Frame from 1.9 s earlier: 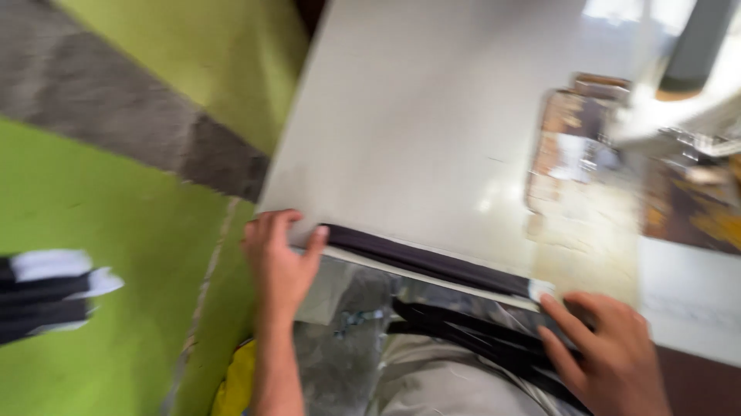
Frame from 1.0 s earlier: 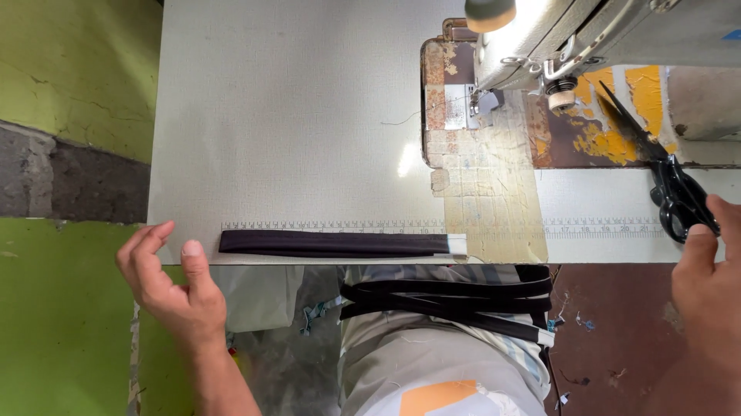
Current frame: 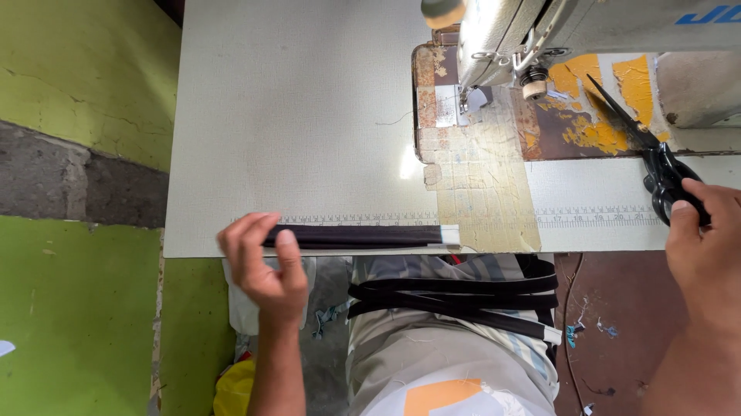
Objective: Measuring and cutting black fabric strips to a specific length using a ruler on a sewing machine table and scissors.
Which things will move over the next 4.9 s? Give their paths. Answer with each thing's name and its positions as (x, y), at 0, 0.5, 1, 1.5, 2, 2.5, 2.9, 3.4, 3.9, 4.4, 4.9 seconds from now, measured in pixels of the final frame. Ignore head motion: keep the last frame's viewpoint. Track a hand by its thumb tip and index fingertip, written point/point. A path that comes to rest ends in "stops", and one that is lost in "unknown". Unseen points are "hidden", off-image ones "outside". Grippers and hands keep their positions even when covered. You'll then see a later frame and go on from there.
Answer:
black fabric strip with white ends: (347, 236) (347, 236) (347, 236) (347, 231) (347, 230) (374, 229) (379, 229) (377, 230) (365, 233) (364, 235) (355, 233)
left hand: (283, 233)/(278, 219) (376, 211)/(381, 197) (388, 205)/(394, 195) (424, 238)/(427, 231) (409, 225)/(411, 229) (434, 231)/(432, 237) (444, 229)/(444, 238) (443, 232)/(445, 235) (264, 229)/(245, 242) (251, 232)/(247, 240) (218, 237)/(221, 244)
right hand: (690, 206)/(688, 183) (684, 198)/(683, 181) (681, 201)/(681, 181) (687, 196)/(684, 174) (473, 260)/(463, 240) (487, 259)/(481, 234) (494, 257)/(489, 234) (475, 262)/(469, 234) (472, 270)/(464, 243) stops

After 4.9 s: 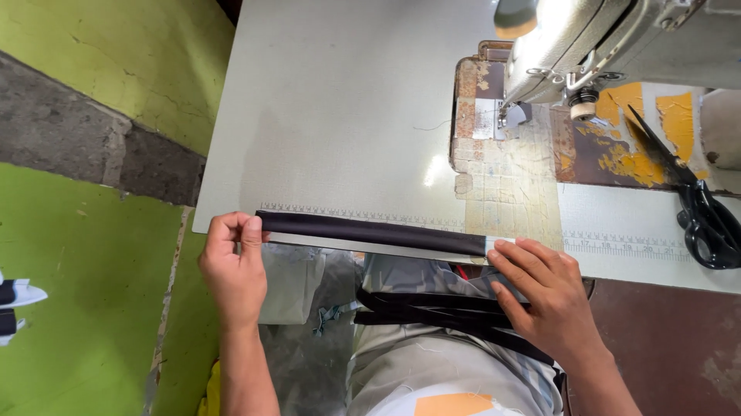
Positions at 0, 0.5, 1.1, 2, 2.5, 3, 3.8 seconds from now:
left hand: (253, 220)/(254, 227) (281, 228)/(267, 232) (266, 218)/(245, 223) (260, 220)/(238, 216) (261, 223)/(237, 218) (261, 222)/(239, 219) (262, 216)/(241, 216)
right hand: (496, 283)/(490, 256) (496, 284)/(491, 259) (483, 277)/(482, 249) (476, 280)/(475, 250) (478, 284)/(481, 254) (478, 286)/(479, 256) (483, 280)/(482, 253)

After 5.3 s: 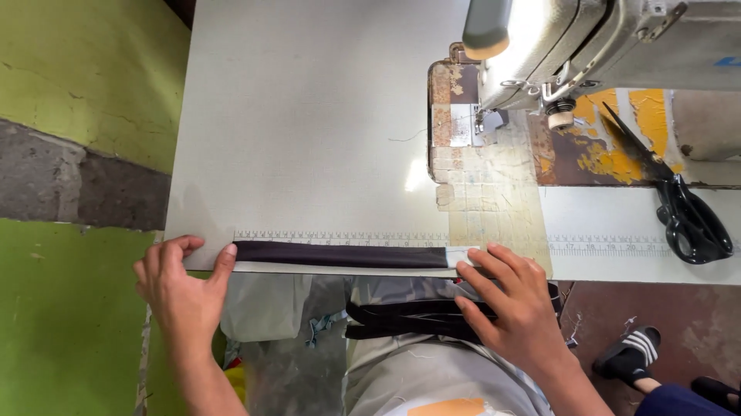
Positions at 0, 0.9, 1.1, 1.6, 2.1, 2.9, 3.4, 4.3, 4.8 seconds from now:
left hand: (232, 252)/(200, 250) (234, 253)/(201, 250) (235, 251)/(217, 249) (222, 252)/(219, 254) (230, 249)/(217, 244) (234, 250)/(227, 244) (236, 249)/(228, 244) stops
right hand: (460, 298)/(460, 270) (460, 299)/(461, 269) (461, 299)/(461, 269) (459, 298)/(460, 268) (460, 297)/(462, 268) (461, 270)/(459, 262) (470, 266)/(465, 263) (473, 267)/(467, 263) (471, 273)/(466, 262)

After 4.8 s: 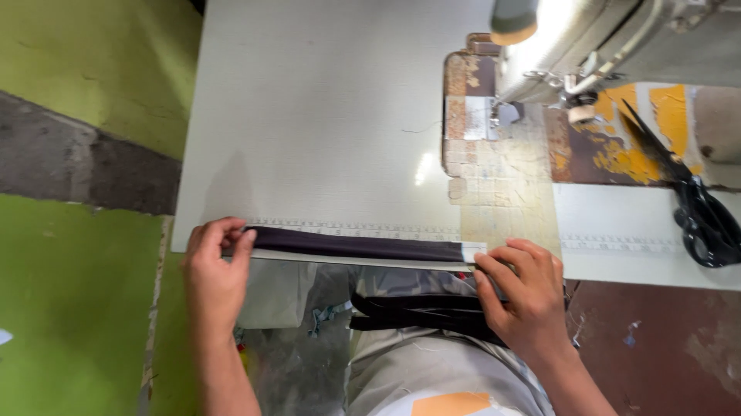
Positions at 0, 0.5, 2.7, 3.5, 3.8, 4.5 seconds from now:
black-handled scissors: (689, 188) hidden hidden (482, 345) (482, 340) (571, 353)
left hand: (248, 236)/(240, 227) (241, 235)/(207, 219) (458, 264)/(458, 255) (460, 262)/(463, 254) (460, 263)/(463, 255) (477, 278)/(481, 257)
right hand: (480, 270)/(476, 259) (481, 270)/(480, 258) (612, 301)/(604, 282) (488, 410)/(491, 412) (475, 396)/(490, 406) (614, 415)/(551, 399)

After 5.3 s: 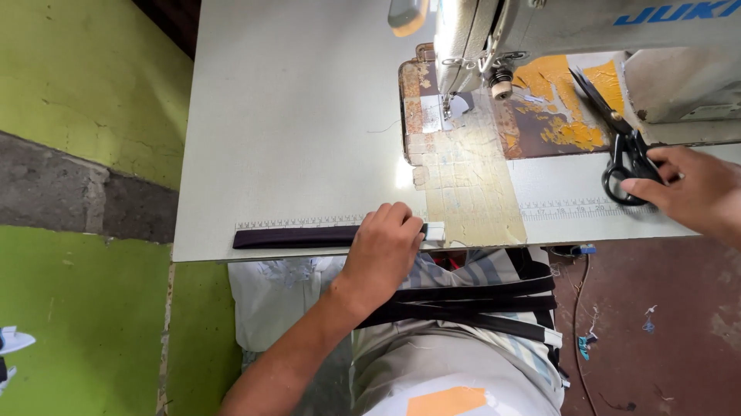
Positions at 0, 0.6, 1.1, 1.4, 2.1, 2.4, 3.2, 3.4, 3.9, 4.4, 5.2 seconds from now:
black fabric strip with white ends: (338, 236) (350, 234) (365, 235) (374, 231) (279, 233) (236, 239) (379, 231) (386, 229) (384, 209) (378, 213) (362, 221)
left hand: (412, 233)/(412, 237) (432, 229)/(433, 226) (427, 224)/(427, 223) (419, 208)/(427, 209) (40, 236)/(63, 217) (43, 208)/(45, 219) (462, 223)/(460, 205) (449, 231)/(443, 202) (265, 226)/(267, 206) (259, 214)/(249, 191) (449, 211)/(447, 185)
right hand: (625, 182)/(653, 161) (451, 234)/(444, 229) (466, 229)/(464, 223) (476, 220)/(481, 220) (574, 214)/(569, 219) (511, 213)/(518, 229) (480, 213)/(465, 227) (494, 207)/(485, 217) (509, 190)/(504, 195) (499, 206)/(504, 193) (466, 195)/(467, 189)

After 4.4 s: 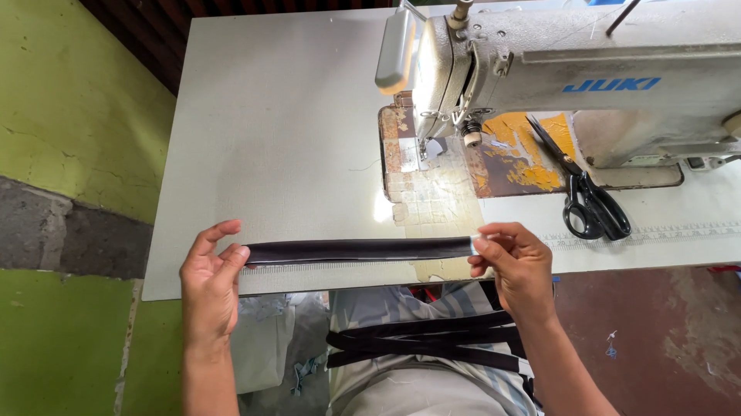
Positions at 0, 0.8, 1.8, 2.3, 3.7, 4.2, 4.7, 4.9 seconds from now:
black fabric strip with white ends: (364, 250) (347, 258) (366, 258) (354, 251) (337, 262) (334, 267) (328, 263) (328, 267)
left hand: (243, 251)/(234, 228) (431, 248)/(428, 224) (277, 280)/(280, 285) (240, 263)/(248, 280) (220, 274)/(217, 282) (217, 280)/(211, 286) (209, 276)/(208, 284) (203, 280)/(205, 281)
right hand: (476, 243)/(481, 231) (445, 232)/(446, 227) (478, 233)/(477, 231) (469, 239)/(462, 234) (461, 251)/(454, 252) (459, 253)/(450, 253) (443, 252)/(438, 255) (444, 255)/(442, 259)

